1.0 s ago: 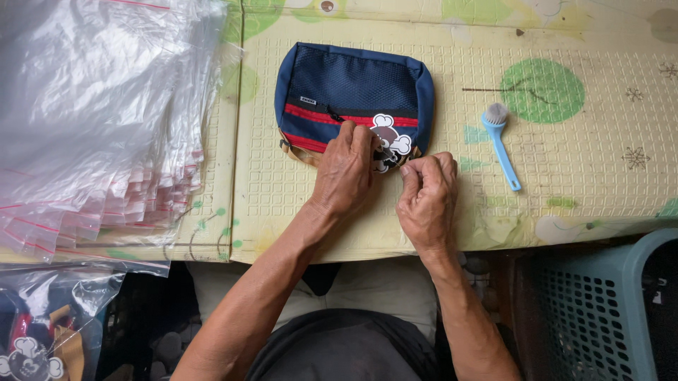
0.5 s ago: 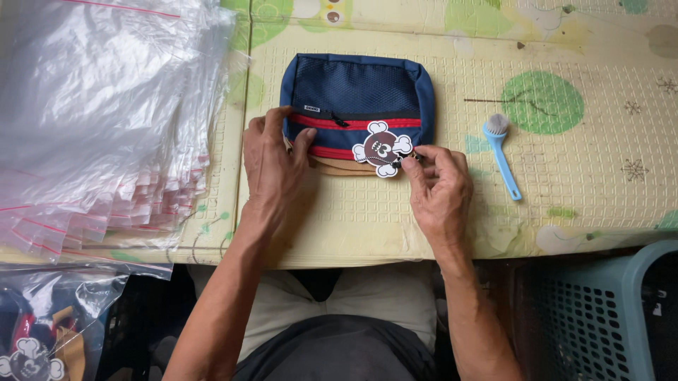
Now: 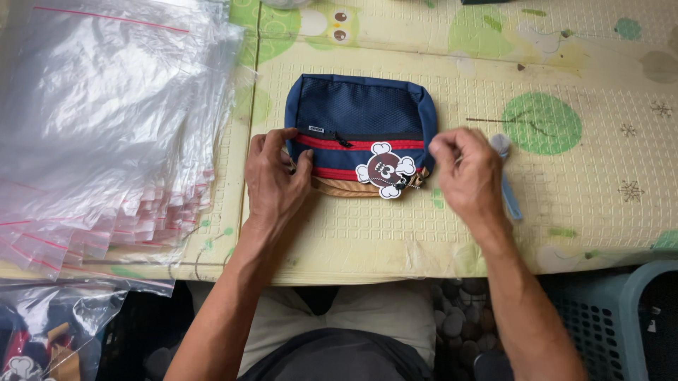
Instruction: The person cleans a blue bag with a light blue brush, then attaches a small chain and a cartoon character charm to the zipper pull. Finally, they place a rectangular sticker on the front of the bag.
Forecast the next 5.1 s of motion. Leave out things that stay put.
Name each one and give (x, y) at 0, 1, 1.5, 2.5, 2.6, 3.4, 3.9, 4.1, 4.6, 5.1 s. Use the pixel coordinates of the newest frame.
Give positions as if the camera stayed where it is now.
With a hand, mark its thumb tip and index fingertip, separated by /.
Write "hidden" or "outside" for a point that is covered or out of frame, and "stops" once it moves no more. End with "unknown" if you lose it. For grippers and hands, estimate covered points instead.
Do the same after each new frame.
rectangular white sticker with black lettering: hidden hidden outside (327, 168) (323, 170) (336, 147) (331, 140) (348, 150) (322, 158) (354, 119)
left hand: (305, 153)/(293, 132) (305, 129)/(295, 124) (309, 128)/(293, 120) (308, 154)/(311, 144) (307, 153)/(311, 144) (319, 150)/(321, 139) (312, 149)/(314, 141) (319, 153)/(317, 139) (311, 146)/(307, 133) (314, 157)/(315, 139)
right hand: (436, 139)/(439, 144) outside outside (346, 165)/(342, 158) (343, 166)/(342, 159) (351, 139)/(343, 132) (335, 135)/(343, 126) (338, 135)/(334, 128) (335, 153)/(335, 147) (375, 115)/(363, 109)

